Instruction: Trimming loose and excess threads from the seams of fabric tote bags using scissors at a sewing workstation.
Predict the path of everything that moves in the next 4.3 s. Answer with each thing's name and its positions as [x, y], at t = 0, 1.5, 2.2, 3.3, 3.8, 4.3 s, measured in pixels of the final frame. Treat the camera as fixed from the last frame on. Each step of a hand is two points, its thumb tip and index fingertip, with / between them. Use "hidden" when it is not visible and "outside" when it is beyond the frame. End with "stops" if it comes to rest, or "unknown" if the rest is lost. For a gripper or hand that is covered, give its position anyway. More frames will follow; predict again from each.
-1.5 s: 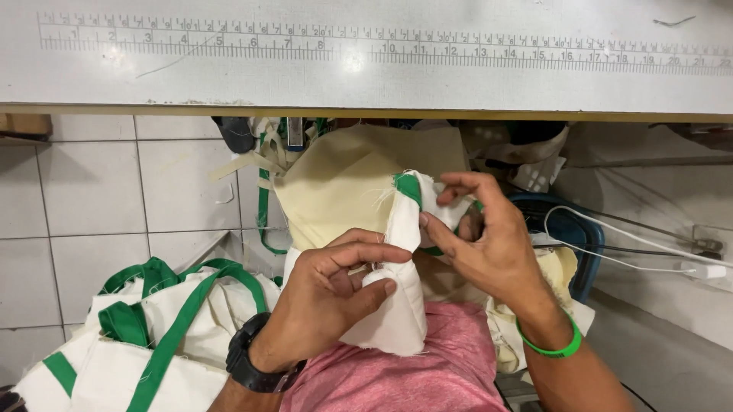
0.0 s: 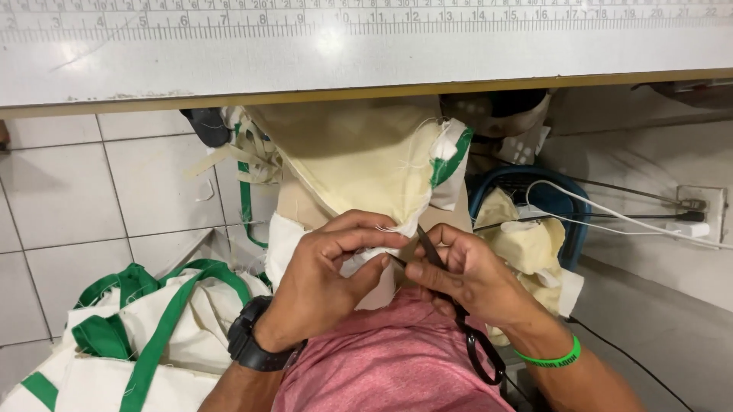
cream and white tote bag with green straps: [361, 172] [363, 174] [358, 189] [323, 186] [322, 184] [319, 180]
black scissors: [456, 307] [470, 319] [445, 278] [376, 266] [395, 248] [376, 237]
left hand: [390, 261]/[408, 243] [392, 255]/[402, 235] [393, 279]/[381, 274] [323, 277]/[305, 300] [308, 273]/[295, 292] [313, 274]/[325, 276]
right hand: [408, 271]/[416, 259] [426, 273]/[427, 280] [406, 266]/[404, 255] [329, 267]/[337, 259] [335, 271]/[323, 244] [332, 255]/[312, 240]

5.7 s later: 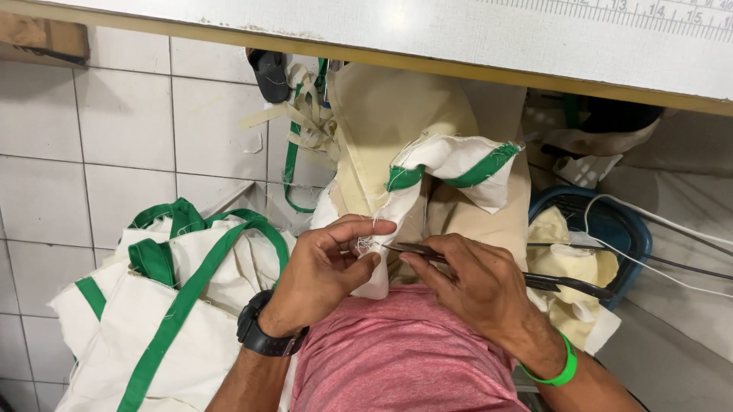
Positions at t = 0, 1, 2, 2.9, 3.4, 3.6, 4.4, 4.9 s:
black scissors: [504, 272] [483, 297] [461, 303] [455, 309] [460, 306] [466, 303] [463, 301] [477, 305]
left hand: [379, 257]/[395, 229] [370, 272]/[405, 227] [365, 244]/[377, 223] [378, 265]/[406, 244] [378, 274]/[397, 190] [361, 266]/[367, 196] [355, 249]/[375, 248] [351, 252]/[355, 246]
right hand: [408, 260]/[429, 245] [417, 275]/[444, 268] [408, 273]/[417, 260] [390, 273]/[447, 288] [410, 270]/[410, 263] [409, 272]/[417, 265] [410, 271]/[417, 258] [428, 283]/[438, 269]

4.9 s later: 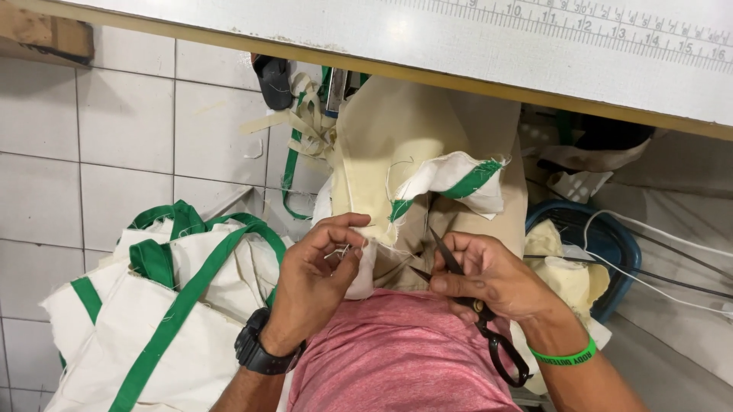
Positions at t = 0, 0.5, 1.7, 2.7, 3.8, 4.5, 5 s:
cream and white tote bag with green straps: [401, 169] [403, 167] [399, 167] [408, 179] [407, 183] [402, 173] [403, 180]
black scissors: [479, 309] [470, 309] [465, 302] [461, 315] [469, 320] [455, 306] [451, 312]
left hand: [357, 254]/[362, 248] [359, 242]/[366, 236] [348, 248]/[351, 252] [383, 277]/[414, 259] [369, 283]/[369, 216] [363, 262]/[374, 246] [357, 276]/[388, 244]
right hand: [431, 286]/[441, 273] [417, 284]/[423, 267] [415, 278]/[434, 263] [410, 290]/[410, 282] [421, 294]/[413, 268] [403, 261]/[441, 278] [390, 285]/[405, 294]

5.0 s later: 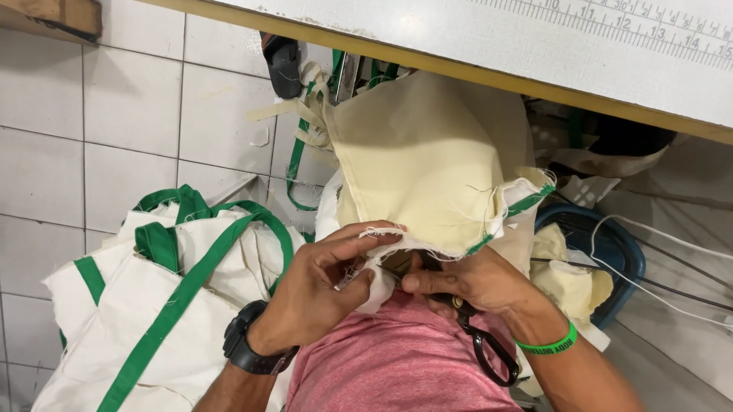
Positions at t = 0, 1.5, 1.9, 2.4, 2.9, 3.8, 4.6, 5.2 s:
cream and white tote bag with green straps: [421, 177] [423, 183] [423, 183] [424, 184] [427, 195] [432, 195] [436, 203] [422, 192]
black scissors: [462, 312] [456, 311] [459, 309] [460, 308] [471, 322] [465, 320] [518, 346] [525, 292]
left hand: [369, 272]/[403, 241] [377, 295]/[417, 244] [381, 315]/[419, 236] [374, 292]/[394, 268] [372, 277]/[394, 259] [386, 303]/[367, 297] [385, 303]/[361, 250] [382, 292]/[364, 281]
right hand: [400, 283]/[414, 292] [399, 287]/[411, 299] [402, 281]/[425, 300] [407, 281]/[413, 289] [439, 287]/[411, 268] [454, 282]/[433, 258] [453, 337]/[424, 283] [455, 283]/[445, 258]

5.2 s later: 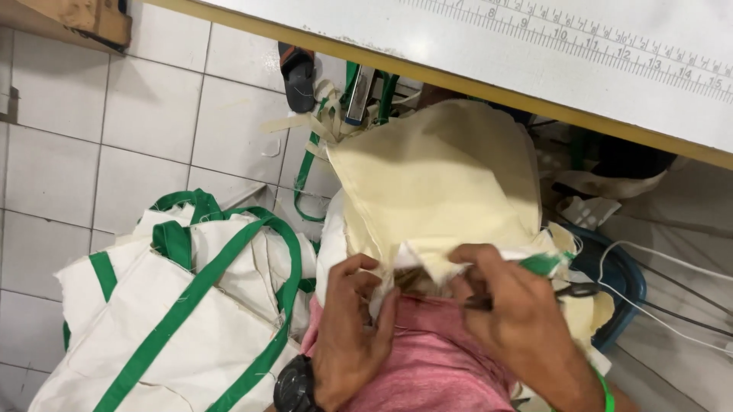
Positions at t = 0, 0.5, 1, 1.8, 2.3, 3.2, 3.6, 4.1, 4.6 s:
cream and white tote bag with green straps: [435, 197] [435, 198] [445, 201] [454, 192] [446, 190] [527, 225] [492, 223] [514, 180] [462, 196]
black scissors: [533, 295] [551, 280] [515, 305] [509, 287] [511, 280] [563, 283] [585, 284] [559, 361] [549, 353]
left hand: [393, 292]/[377, 280] [375, 284]/[377, 261] [393, 286]/[382, 316] [405, 270]/[399, 261] [394, 281]/[411, 279] [452, 313]/[489, 295] [447, 277]/[459, 252] [469, 273]/[476, 247] [448, 275]/[462, 254]
right hand: [465, 285]/[455, 261] [493, 274]/[502, 264] [416, 325]/[425, 277] [430, 287]/[427, 275] [448, 294]/[475, 260] [548, 298]/[609, 225] [489, 256]/[521, 224] [549, 322]/[543, 345] [515, 313]/[533, 329]

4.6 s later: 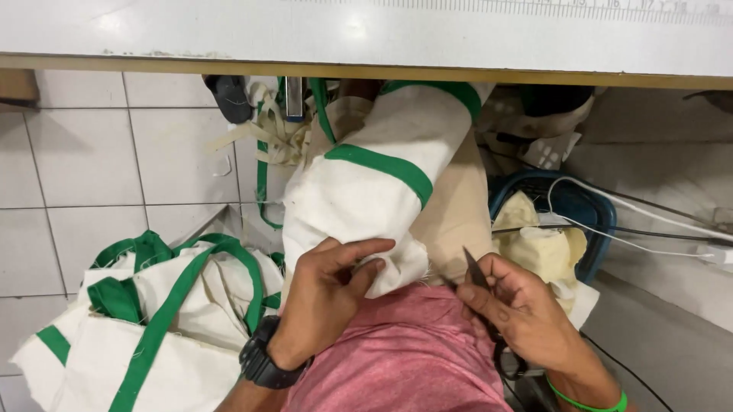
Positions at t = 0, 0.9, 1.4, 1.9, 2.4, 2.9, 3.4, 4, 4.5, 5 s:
cream and white tote bag with green straps: [378, 183] [369, 184] [419, 175] [421, 169] [417, 169] [394, 165] [398, 177] [399, 172] [401, 163] [410, 178]
black scissors: [498, 320] [467, 332] [455, 334] [458, 326] [451, 322] [466, 333] [451, 326] [450, 323] [440, 317] [461, 313]
left hand: [383, 268]/[391, 243] [369, 289]/[392, 260] [387, 290]/[418, 262] [382, 297]/[419, 246] [374, 300]/[416, 231] [355, 292]/[368, 204] [355, 290]/[368, 270] [369, 300]/[393, 242] [369, 302]/[393, 242] [351, 304]/[349, 205]
right hand: [459, 287]/[481, 299] [417, 311]/[436, 312] [397, 301]/[377, 295] [400, 287]/[390, 283] [396, 292]/[422, 291] [421, 322]/[441, 304] [403, 319]/[430, 302] [399, 302]/[398, 300] [387, 288]/[395, 293] [413, 299]/[418, 300]

